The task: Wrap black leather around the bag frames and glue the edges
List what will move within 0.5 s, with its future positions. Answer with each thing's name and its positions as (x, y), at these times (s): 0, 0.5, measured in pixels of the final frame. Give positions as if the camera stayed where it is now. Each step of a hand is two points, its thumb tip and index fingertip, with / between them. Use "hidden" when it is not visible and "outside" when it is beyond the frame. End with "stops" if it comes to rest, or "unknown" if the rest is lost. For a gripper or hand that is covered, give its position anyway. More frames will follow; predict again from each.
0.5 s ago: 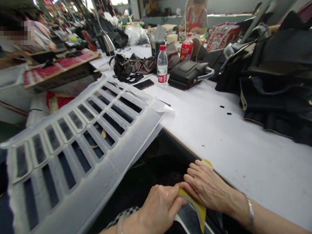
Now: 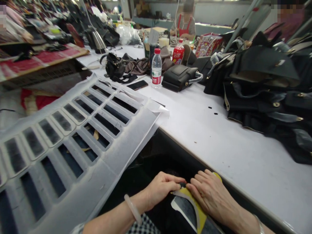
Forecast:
yellow forked scraper tool: (199, 205) (198, 177)
black leather handbag: (190, 216) (197, 215)
right hand: (189, 185)/(195, 195) (188, 181)/(184, 173)

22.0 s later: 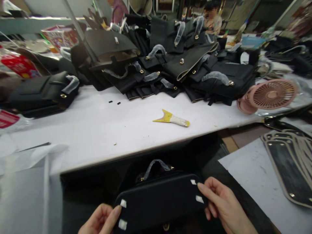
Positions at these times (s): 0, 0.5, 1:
black leather handbag: (161, 208) (162, 211) (163, 220)

